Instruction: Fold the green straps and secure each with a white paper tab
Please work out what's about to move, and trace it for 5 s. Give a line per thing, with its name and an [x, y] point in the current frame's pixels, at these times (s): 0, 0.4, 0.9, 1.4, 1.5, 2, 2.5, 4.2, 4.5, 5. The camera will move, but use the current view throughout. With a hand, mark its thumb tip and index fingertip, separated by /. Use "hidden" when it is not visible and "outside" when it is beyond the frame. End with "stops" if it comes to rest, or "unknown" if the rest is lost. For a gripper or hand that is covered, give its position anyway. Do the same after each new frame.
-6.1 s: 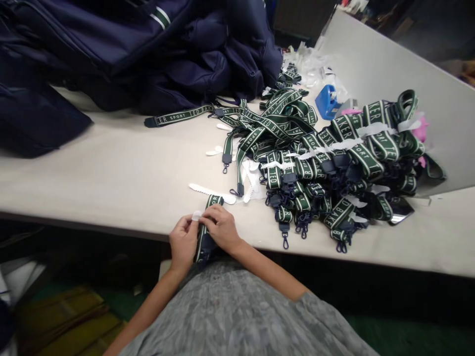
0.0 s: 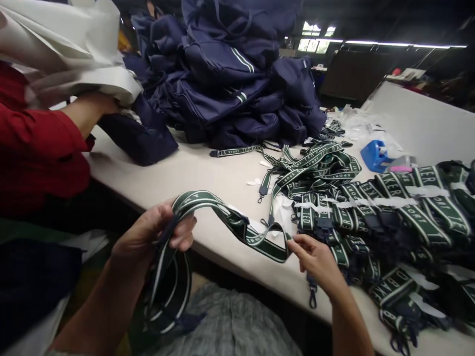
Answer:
green lettered strap with navy clips: [204, 201] [202, 203] [214, 210] [217, 225] [217, 231] [227, 209] [210, 209] [201, 203] [235, 220] [253, 229]
left hand: [176, 213]/[184, 223] [201, 197]/[200, 184] [226, 215]/[222, 200] [210, 249]/[208, 233] [206, 254]/[204, 245] [238, 241]/[243, 219] [162, 182]/[162, 178] [178, 176]/[178, 168] [196, 214]/[200, 200] [246, 231]/[245, 225]
right hand: [292, 239]/[294, 241] [220, 266]/[236, 227] [227, 234]/[230, 210] [281, 204]/[277, 201] [314, 177]/[312, 174] [271, 135]/[266, 128] [403, 251]/[386, 253] [247, 239]/[244, 247] [268, 231]/[266, 238] [260, 228]/[257, 224]

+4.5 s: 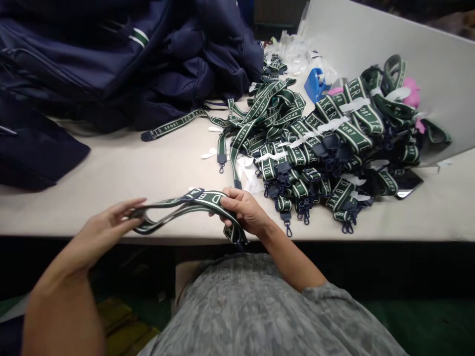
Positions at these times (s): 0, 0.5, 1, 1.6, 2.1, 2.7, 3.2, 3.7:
green lettered strap with navy clips: [189, 203] [207, 205] [198, 203] [208, 233] [221, 236] [165, 226] [184, 214] [201, 214]
white paper tab: hidden hidden hidden hidden hidden [247, 190] [225, 181] [224, 208]
left hand: [142, 217]/[141, 199] [203, 209]/[203, 204] [186, 203]/[197, 189] [211, 243]/[216, 245] [220, 242]/[226, 248] [173, 227]/[174, 228] [188, 216]/[196, 216] [199, 215]/[207, 209]
right hand: [219, 201]/[225, 207] [203, 204]/[206, 199] [196, 201]/[206, 182] [200, 226]/[218, 199] [216, 206]/[212, 199] [251, 195]/[241, 186] [260, 172]/[252, 176] [229, 206]/[227, 213]

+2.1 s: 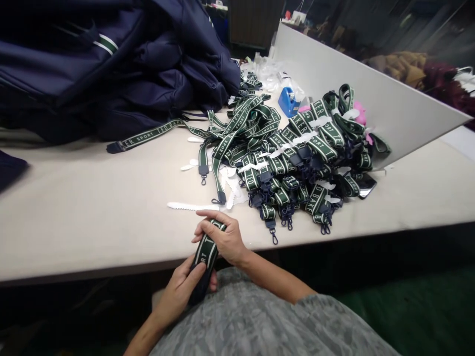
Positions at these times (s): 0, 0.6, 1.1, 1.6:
green lettered strap with navy clips: [206, 255] [138, 252] [163, 236] [183, 234]
white paper tab: hidden [231, 202] [209, 196] [209, 225]
left hand: [205, 262]/[212, 268] [149, 253]/[150, 253] [167, 238]/[177, 236] [180, 236]/[189, 227]
right hand: [200, 224]/[194, 216] [235, 207]/[225, 198] [244, 185]/[236, 189] [214, 222]/[212, 230]

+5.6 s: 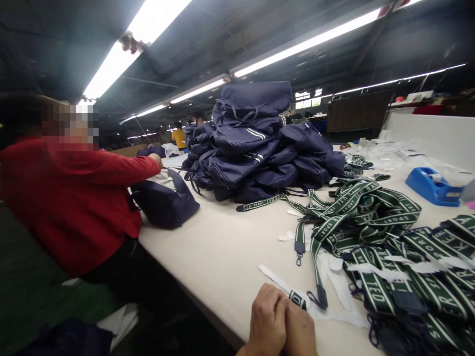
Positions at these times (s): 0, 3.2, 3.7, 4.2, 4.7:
green lettered strap with navy clips: [297, 302] [285, 317] [287, 331] [285, 343] [286, 345]
left hand: [277, 298]/[282, 312] [269, 311]/[275, 317] [273, 311]/[281, 319] stops

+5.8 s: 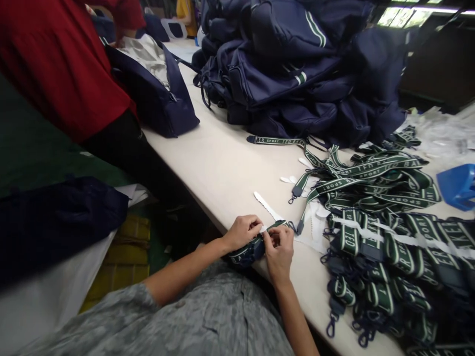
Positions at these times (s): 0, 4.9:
green lettered strap with navy clips: [332, 185] [278, 191]
left hand: [262, 226]/[264, 230] [304, 230]/[301, 207]
right hand: [268, 231]/[270, 232] [248, 277]/[241, 251]

